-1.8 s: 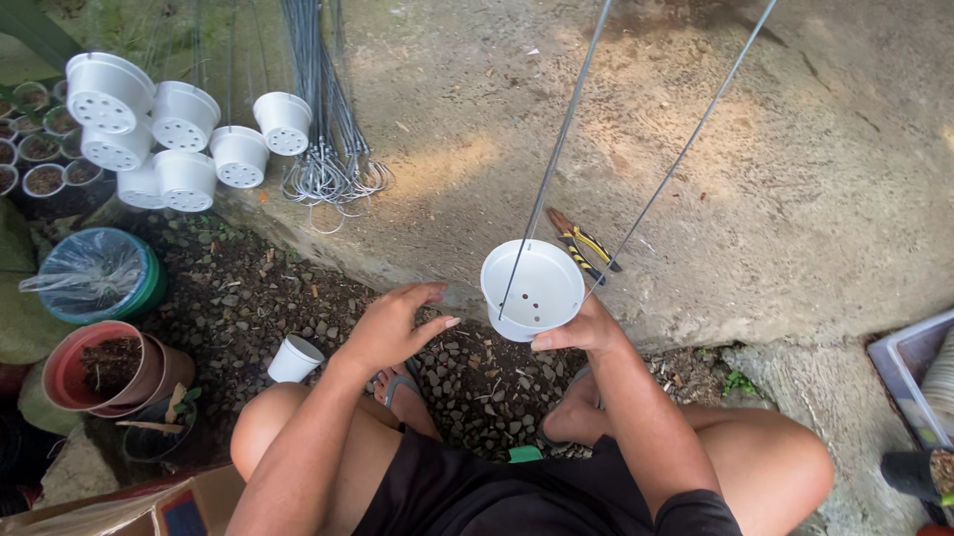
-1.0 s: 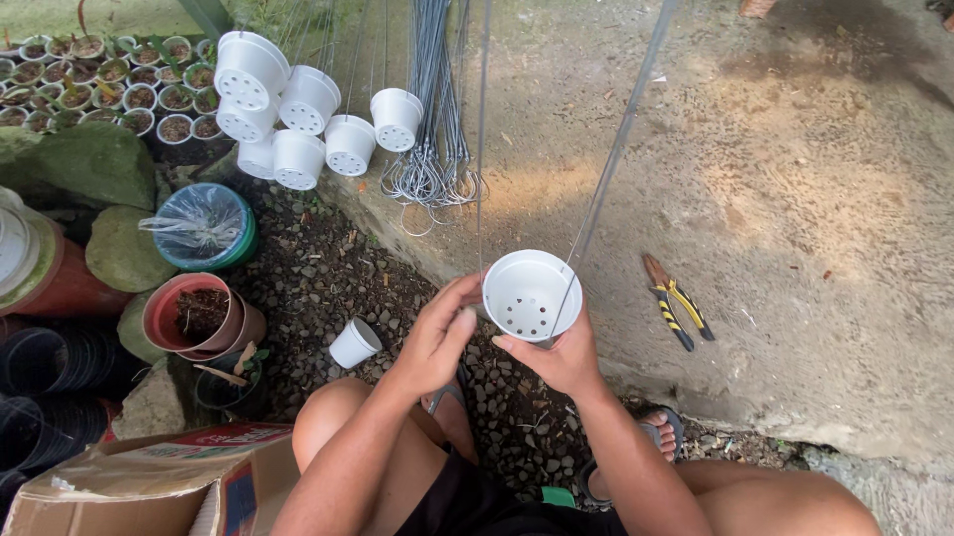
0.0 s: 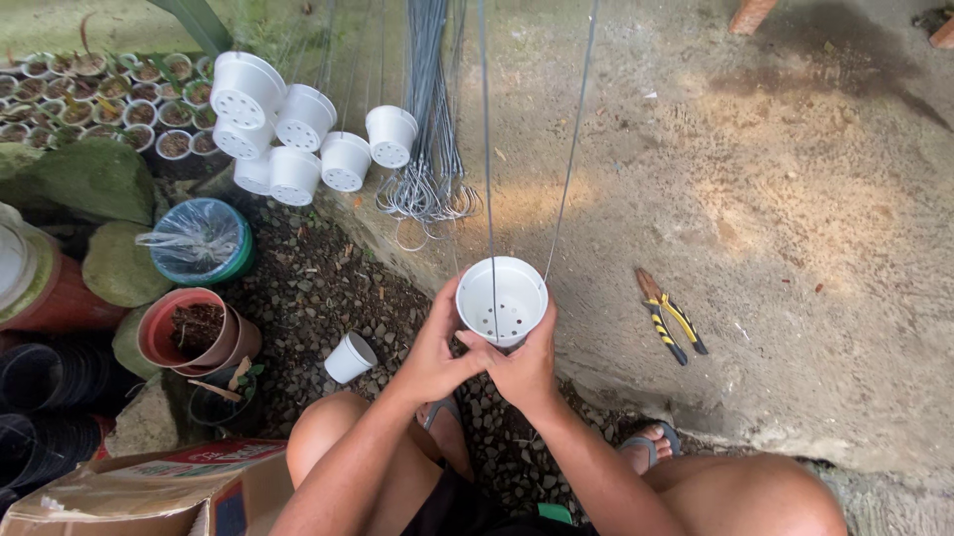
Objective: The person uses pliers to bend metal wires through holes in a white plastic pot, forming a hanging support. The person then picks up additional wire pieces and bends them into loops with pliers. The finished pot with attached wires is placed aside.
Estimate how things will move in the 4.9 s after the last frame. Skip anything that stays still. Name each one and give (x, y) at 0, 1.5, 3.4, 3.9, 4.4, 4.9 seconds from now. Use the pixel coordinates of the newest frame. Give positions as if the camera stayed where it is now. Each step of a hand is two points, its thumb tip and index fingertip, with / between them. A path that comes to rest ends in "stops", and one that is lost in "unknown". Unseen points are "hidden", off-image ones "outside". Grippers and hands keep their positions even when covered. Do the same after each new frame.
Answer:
white plastic pot with wire hanger: (501, 301) (512, 511) hidden (581, 394) (525, 338) (412, 228)
left hand: (500, 348)/(472, 259) (672, 253)/(693, 266) unknown
right hand: (463, 329)/(528, 271) (779, 210)/(744, 146) outside/(932, 282) (557, 486)/(616, 342) (498, 386)/(552, 292) (395, 285)/(453, 196)

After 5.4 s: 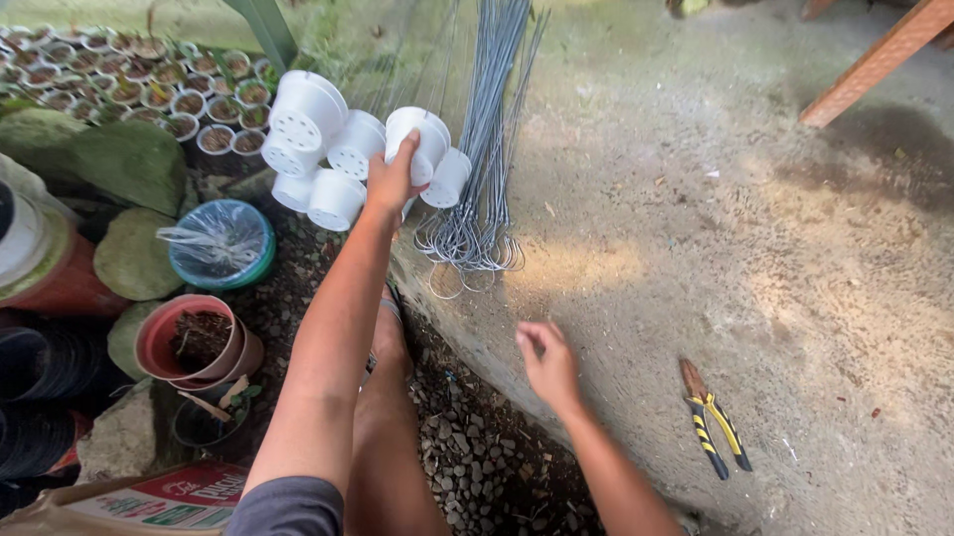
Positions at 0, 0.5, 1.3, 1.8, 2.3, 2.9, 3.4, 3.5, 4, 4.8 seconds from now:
three-strand wire hanger with hook: hidden hidden (520, 217) (586, 407) outside (874, 492) (853, 535) (838, 535) (749, 457) outside
left hand: (429, 93)/(401, 125) (417, 114)/(376, 138) (495, 273)/(519, 255) (601, 472)/(648, 410) outside unknown
right hand: (503, 319)/(505, 307) (498, 252)/(493, 248) (523, 280)/(526, 307) (696, 490)/(683, 490) unknown

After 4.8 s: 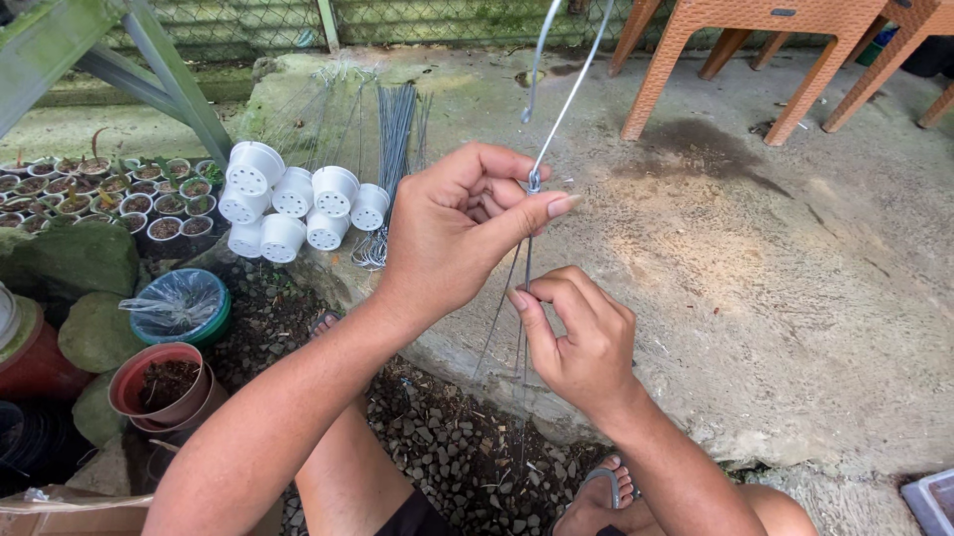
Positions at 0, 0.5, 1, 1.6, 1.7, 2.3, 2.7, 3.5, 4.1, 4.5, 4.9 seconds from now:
three-strand wire hanger with hook: (523, 261) (487, 271) (462, 243) (494, 234) (489, 235) (466, 226) (513, 221) (499, 258) (498, 284) (504, 310) (502, 330)
yellow and black pliers: (600, 335) (600, 335) (600, 335) (600, 335) (600, 335) (600, 335) (600, 335) (600, 335) (594, 328) (602, 342) (579, 465)
left hand: (555, 205)/(543, 177) (513, 205)/(498, 190) (477, 180)/(469, 161) (500, 157)/(511, 116) (494, 158)/(506, 126) (459, 78)/(468, 54) (496, 98)/(497, 52) (487, 318)/(466, 310) (495, 372)/(506, 376) (505, 382)/(518, 385) (500, 394)/(516, 395)
right hand: (516, 292)/(530, 295) (486, 282)/(507, 289) (491, 284)/(496, 283) (491, 304)/(498, 296) (487, 307)/(493, 297) (476, 405)/(470, 399) (499, 469)/(487, 457) (489, 290)/(481, 291) (573, 321)/(607, 293) (589, 343)/(603, 324) (582, 468)/(573, 468)

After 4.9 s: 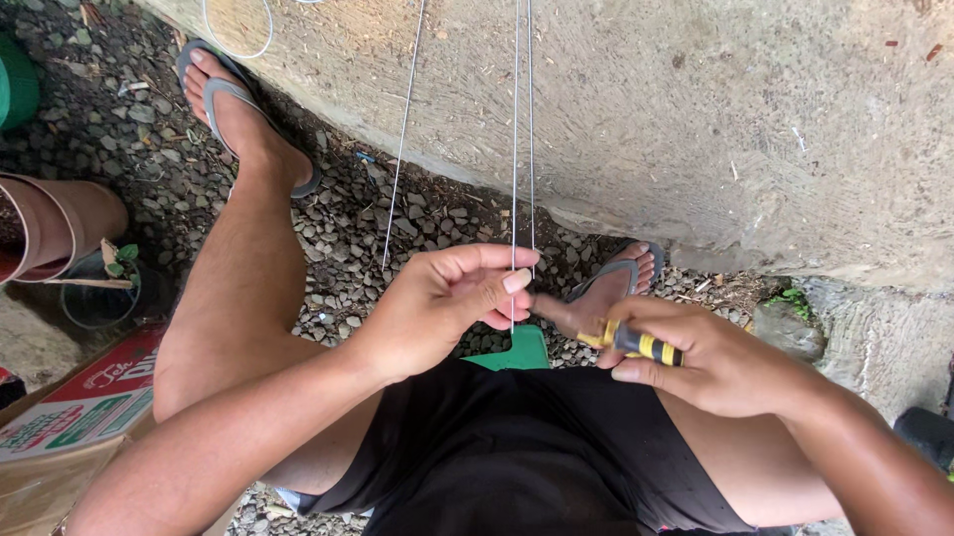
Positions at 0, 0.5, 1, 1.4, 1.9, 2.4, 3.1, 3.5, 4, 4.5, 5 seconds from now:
three-strand wire hanger with hook: (516, 141) (524, 160) (522, 171) (519, 173) (521, 162) (522, 157) (522, 159) (519, 162) (506, 166) (495, 173) (499, 173)
yellow and black pliers: (611, 335) (614, 350) (618, 356) (617, 358) (613, 353) (601, 351) (600, 350) (603, 339) (598, 323) (580, 361) (580, 365)
left hand: (512, 280)/(534, 260) (522, 305)/(541, 282) (521, 302)/(539, 286) (519, 303)/(537, 284) (520, 302)/(537, 284) (517, 300)/(533, 301) (523, 299)/(535, 305) (521, 302)/(537, 306) (504, 298)/(526, 293) (490, 309)/(511, 297) (493, 314)/(515, 314)
right hand: (620, 370)/(606, 358) (632, 386)/(629, 369) (640, 393)/(636, 378) (638, 395)/(630, 376) (638, 392)/(629, 370) (608, 384)/(575, 338) (652, 352)/(621, 301) (637, 312)/(629, 297) (609, 352)/(609, 320) (597, 380)/(605, 405) (600, 385)/(616, 407)

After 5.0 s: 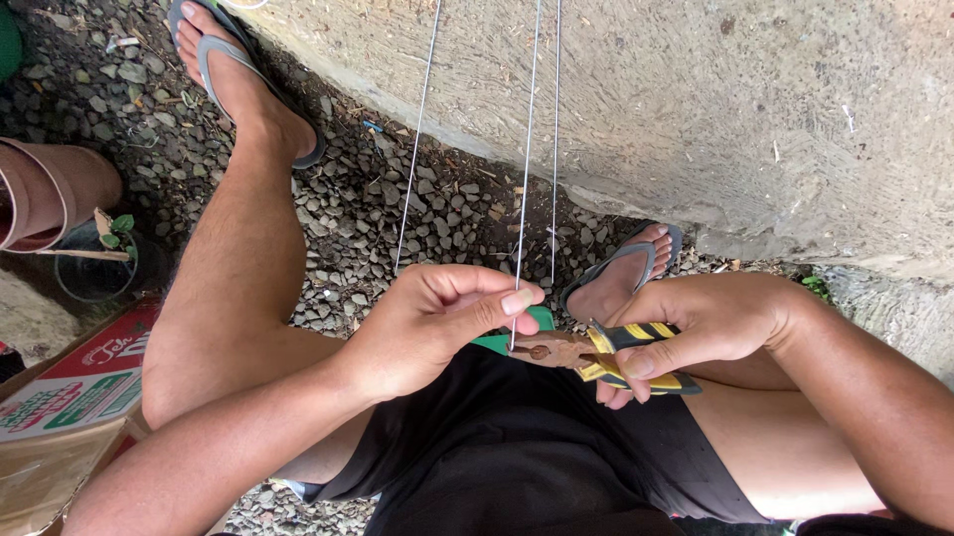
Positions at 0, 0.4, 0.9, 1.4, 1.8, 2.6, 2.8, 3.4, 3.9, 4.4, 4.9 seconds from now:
three-strand wire hanger with hook: (526, 149) (527, 153) (525, 157) (526, 158) (526, 158) (503, 139) (499, 133) (497, 116) (492, 118) (522, 97) (544, 110)
yellow and black pliers: (604, 356) (599, 363) (595, 354) (586, 344) (586, 336) (716, 124) (746, 86) (752, 94) stops
left hand: (516, 302)/(538, 301) (512, 304)/(538, 309) (511, 306)/(534, 309) (508, 296)/(529, 300) (509, 294)/(529, 290) (490, 270)/(516, 269) (486, 267)/(512, 267) (490, 273)/(518, 275) (483, 266)/(511, 269) (462, 198)/(458, 182) (539, 268)/(559, 253)
right hand: (626, 377)/(639, 400) (620, 380)/(620, 401) (608, 386)/(625, 388) (585, 383)/(619, 375) (587, 378)/(592, 350) (675, 150)/(711, 171) (691, 90)/(756, 87) (497, 187)/(443, 190) (609, 175)/(588, 206) (575, 158)/(546, 177) (603, 149)/(601, 147)

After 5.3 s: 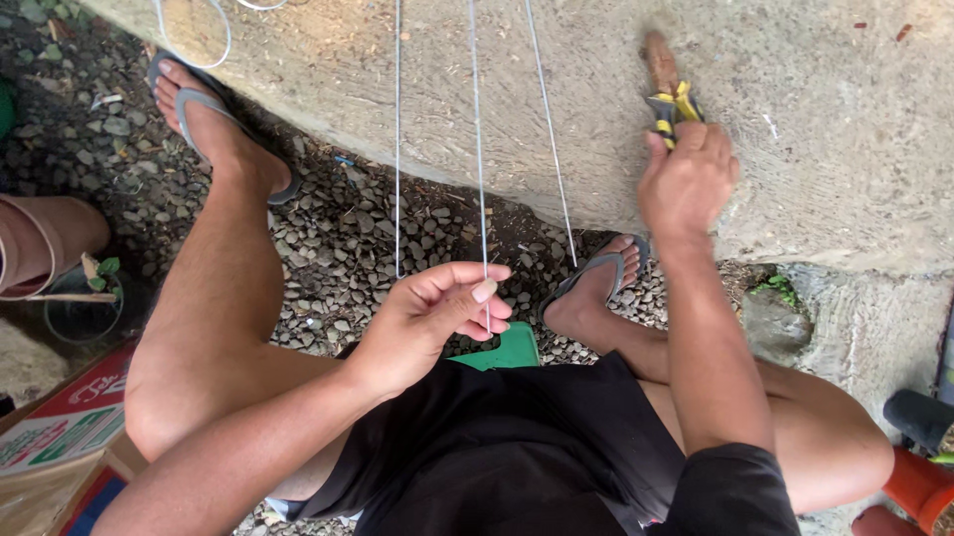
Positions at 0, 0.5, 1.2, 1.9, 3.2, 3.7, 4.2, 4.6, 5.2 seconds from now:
three-strand wire hanger with hook: (480, 149) (483, 159) (483, 185) (484, 182) (483, 179) (487, 181) (482, 187) stops
yellow and black pliers: (672, 103) (689, 237) (571, 336) (573, 336) (566, 338) (564, 337) (567, 340) (572, 376) (567, 363)
left hand: (481, 289)/(506, 278) (483, 297)/(509, 279) (488, 302)/(506, 291) (489, 302)/(505, 288) (489, 299)/(498, 307) (490, 304)/(502, 304) (486, 306)/(500, 309) (483, 317)/(496, 319) (481, 326)/(494, 331)
right hand: (645, 107)/(679, 103) (693, 278)/(662, 281) (576, 381)/(561, 353) (582, 378)/(576, 353) (611, 350)/(559, 307) (603, 318)/(587, 291) (588, 349)/(587, 337) (581, 394)/(603, 417) (572, 376)/(608, 399)

